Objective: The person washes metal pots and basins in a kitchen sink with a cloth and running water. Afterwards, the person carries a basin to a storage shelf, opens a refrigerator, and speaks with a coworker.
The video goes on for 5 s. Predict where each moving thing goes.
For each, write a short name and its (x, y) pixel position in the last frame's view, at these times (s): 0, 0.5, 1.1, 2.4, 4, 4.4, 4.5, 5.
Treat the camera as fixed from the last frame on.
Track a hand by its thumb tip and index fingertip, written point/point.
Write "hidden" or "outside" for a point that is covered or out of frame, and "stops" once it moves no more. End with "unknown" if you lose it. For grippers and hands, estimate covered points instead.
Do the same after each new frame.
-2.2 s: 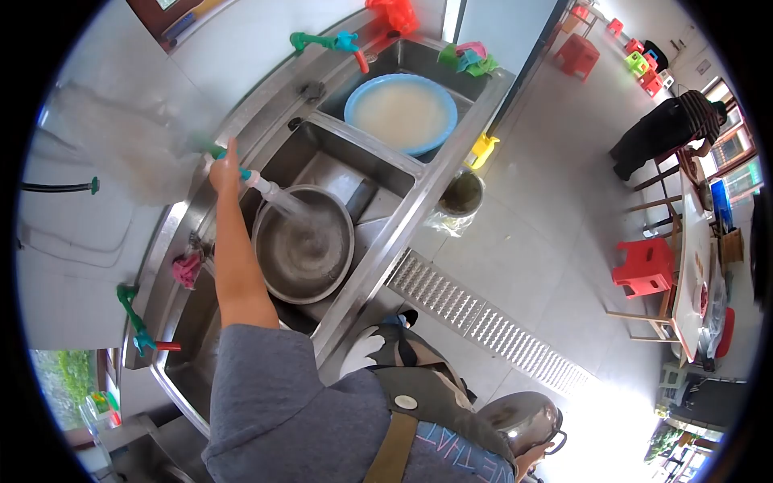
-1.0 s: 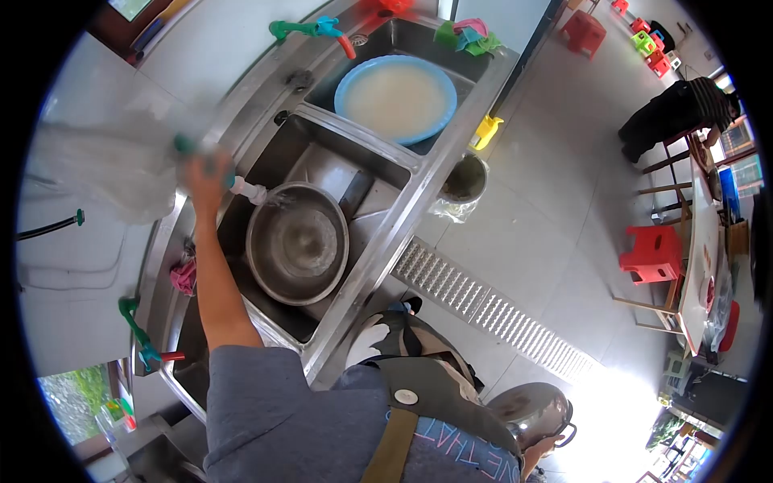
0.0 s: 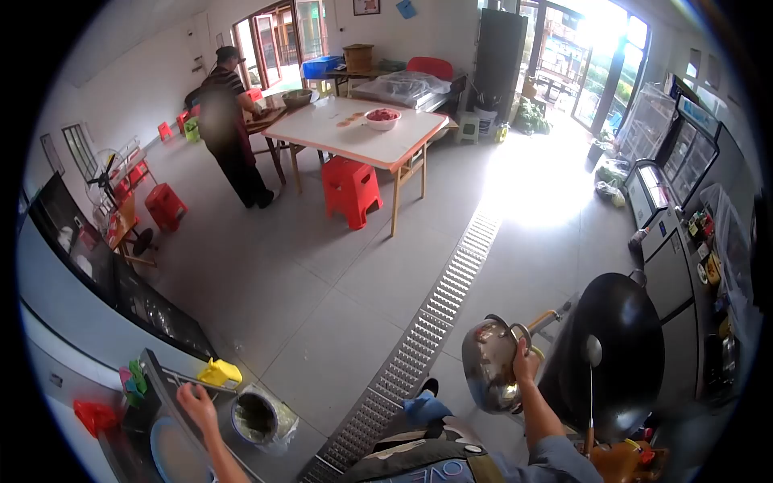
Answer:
two-handled steel pot: (495, 365) (482, 242) (538, 171) (542, 115) (559, 93) (562, 90) (562, 89) (555, 86)
left hand: (200, 390)/(191, 388) (427, 253)/(448, 273) (507, 186)/(510, 192) (539, 117)/(541, 121) (561, 95)/(561, 97) (566, 92)/(566, 94) stops
right hand: (522, 339)/(520, 355) (477, 244)/(486, 244) (547, 185)/(554, 177) (598, 191)/(599, 194) (594, 129)/(594, 132) (601, 124)/(601, 126) (594, 115)/(594, 116) (580, 103)/(581, 105)

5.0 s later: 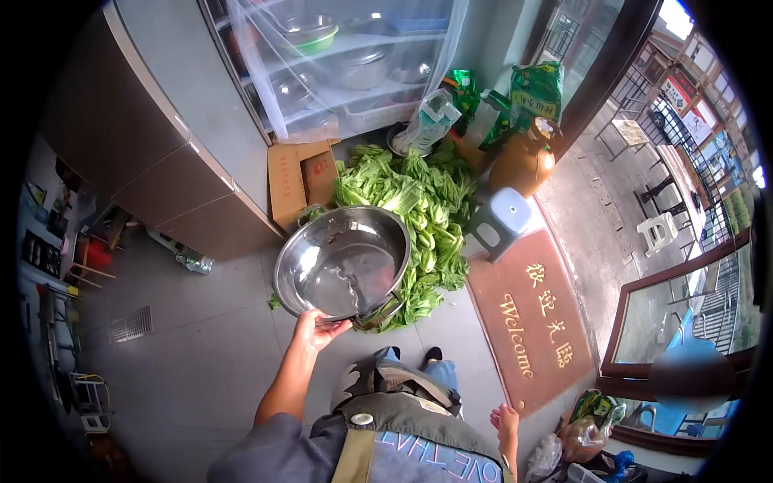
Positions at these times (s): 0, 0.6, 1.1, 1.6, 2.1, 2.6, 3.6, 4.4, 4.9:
two-handled steel pot: (343, 263) (265, 366) (206, 352) (230, 228) (281, 162) (255, 157) (299, 204) (300, 194) (284, 130)
white mesh shelf cover: (348, 66) (348, 66) (348, 66) (348, 66) (348, 66) (348, 66) (348, 66) (306, 69) (387, 93)
left hand: (325, 314)/(336, 314) (285, 408)/(297, 403) (222, 390)/(230, 383) (217, 274)/(223, 270) (247, 188)/(256, 187) (233, 168)/(246, 175) (262, 151)/(264, 154) (276, 86)/(269, 90) (334, 109)/(341, 94)
right hand: (503, 402)/(500, 405) (501, 265)/(499, 270) (308, 281)/(315, 286) (269, 227)/(269, 245) (297, 206)/(294, 206) (262, 171)/(259, 174) (286, 251)/(283, 251) (294, 216)/(291, 217) (302, 145)/(299, 147)

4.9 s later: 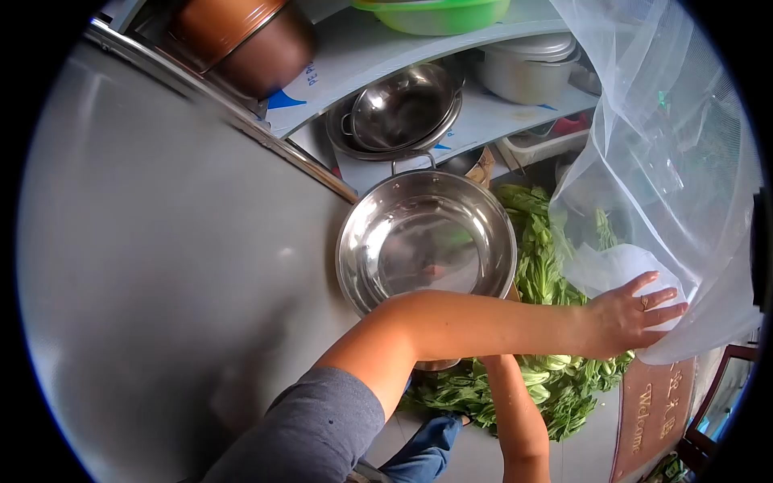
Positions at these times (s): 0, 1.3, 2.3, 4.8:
two-handled steel pot: (426, 251) (513, 194) (437, 180) hidden
white mesh shelf cover: (658, 193) (580, 137) (580, 137) hidden
stack of steel basins: (396, 111) (416, 119) (390, 132) hidden
left hand: (632, 338)/(671, 321) (392, 166)/(394, 170) (387, 171)/(387, 175) outside
right hand: (485, 311)/(474, 307) (547, 249)/(541, 246) (475, 180)/(483, 166) outside

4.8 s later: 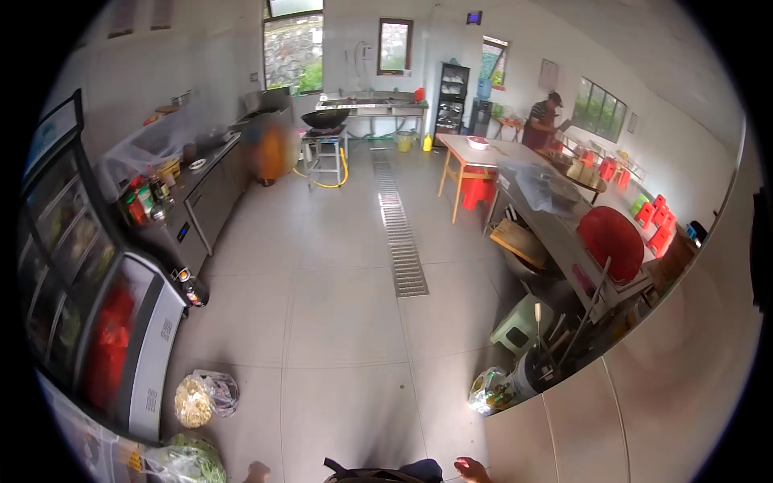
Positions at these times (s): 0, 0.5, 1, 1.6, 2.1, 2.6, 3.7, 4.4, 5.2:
left hand: (268, 472)/(266, 472) (346, 360)/(349, 363) (337, 282)/(338, 281) (387, 206)/(386, 207) (374, 197)/(373, 198) (395, 191)/(393, 192) (396, 193)/(394, 195) (353, 174)/(353, 175) (439, 113)/(445, 120)
right hand: (456, 467)/(459, 463) (463, 300)/(464, 302) (451, 285)/(455, 291) (453, 228)/(456, 233) (434, 217)/(433, 221) (422, 210)/(426, 221) (411, 245)/(410, 252) (447, 77)/(447, 66) (498, 102)/(497, 106)

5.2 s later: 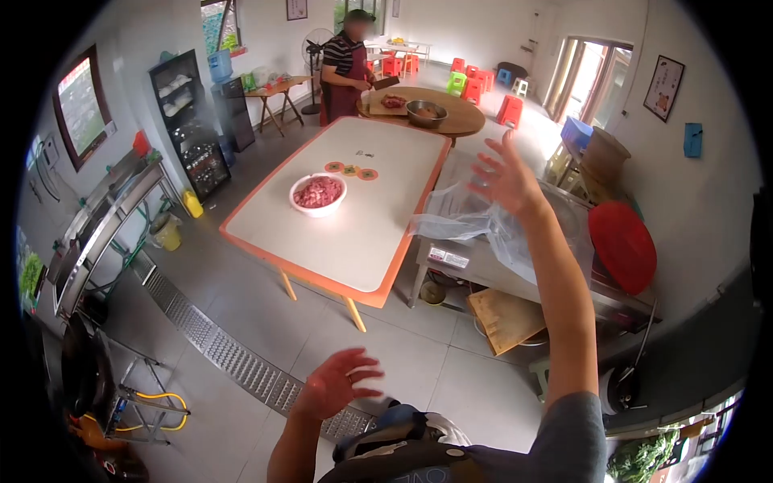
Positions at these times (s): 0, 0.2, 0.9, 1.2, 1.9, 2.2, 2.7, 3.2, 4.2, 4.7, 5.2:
left hand: (316, 371)/(351, 359) (337, 315)/(343, 327) (246, 344)/(248, 343) (219, 480)/(220, 479) unknown
right hand: (512, 140)/(485, 150) (413, 234)/(417, 236) (292, 316)/(279, 311) (231, 405)/(228, 404) unknown

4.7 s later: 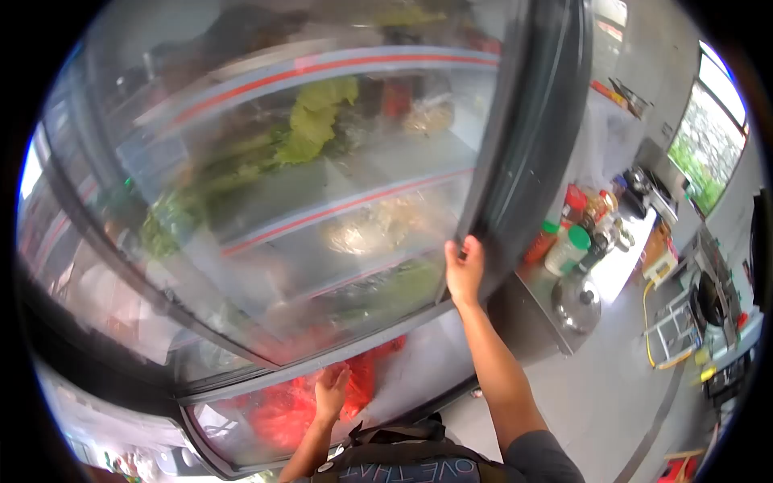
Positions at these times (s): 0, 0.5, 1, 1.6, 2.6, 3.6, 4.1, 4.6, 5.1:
sliding glass refrigerator door: (332, 181) (320, 203) hidden hidden hidden hidden hidden hidden hidden
left hand: (343, 371)/(344, 367) (370, 386)/(372, 381) (479, 415)/(478, 407) (560, 443)/(559, 438) (552, 435)/(551, 429) (565, 430)/(553, 436) (558, 428)/(548, 431) (552, 430)/(548, 432) (550, 431)/(546, 432)
right hand: (450, 243)/(465, 239) (400, 341)/(421, 299) unknown

